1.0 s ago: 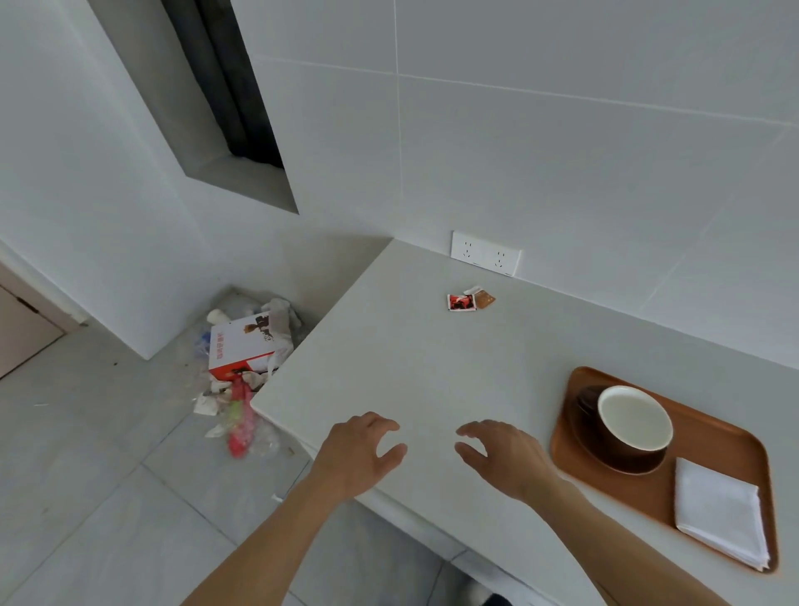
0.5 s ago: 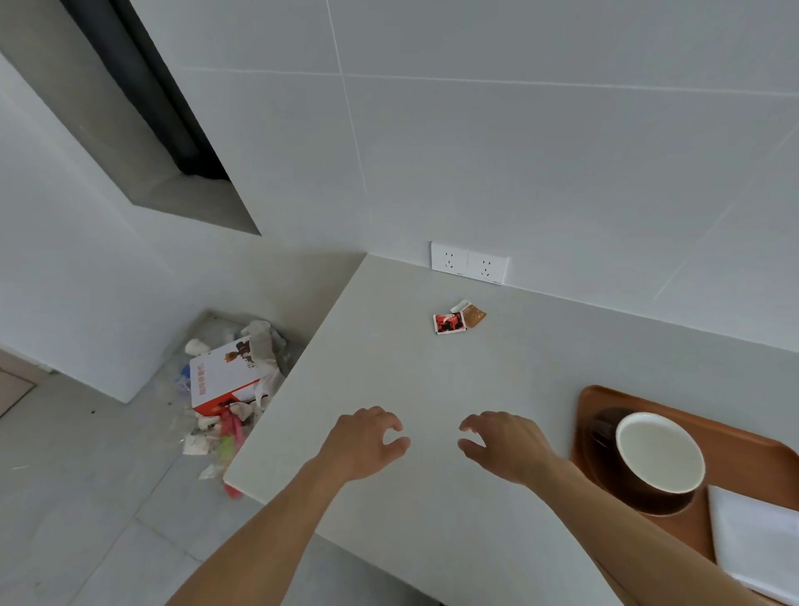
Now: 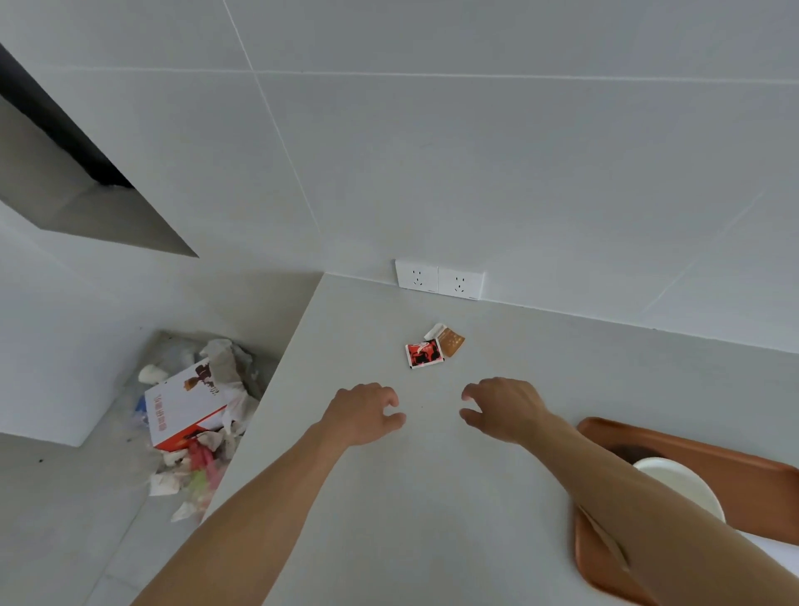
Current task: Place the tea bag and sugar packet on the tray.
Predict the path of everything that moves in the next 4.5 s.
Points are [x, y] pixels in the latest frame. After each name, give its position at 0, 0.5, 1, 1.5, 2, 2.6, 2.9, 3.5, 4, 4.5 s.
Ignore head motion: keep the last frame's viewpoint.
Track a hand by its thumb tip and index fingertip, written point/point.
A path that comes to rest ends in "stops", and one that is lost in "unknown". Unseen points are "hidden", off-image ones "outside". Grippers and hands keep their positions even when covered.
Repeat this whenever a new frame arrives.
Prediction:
red and black tea bag sachet: [424, 354] [424, 354] [427, 354] [427, 367] [477, 432] outside outside outside outside outside
brown and white sugar packet: [447, 340] [447, 340] [444, 340] [458, 360] [528, 447] outside outside outside outside outside
left hand: [403, 414]/[394, 404] [423, 352]/[417, 335] [427, 353]/[421, 336] [421, 358]/[426, 355] [473, 423]/[481, 419] outside outside outside outside [791, 502]/[786, 492]
right hand: [459, 405]/[460, 390] [454, 326]/[455, 318] [454, 333]/[447, 321] [458, 350]/[466, 344] [538, 441]/[543, 427] outside outside outside outside outside

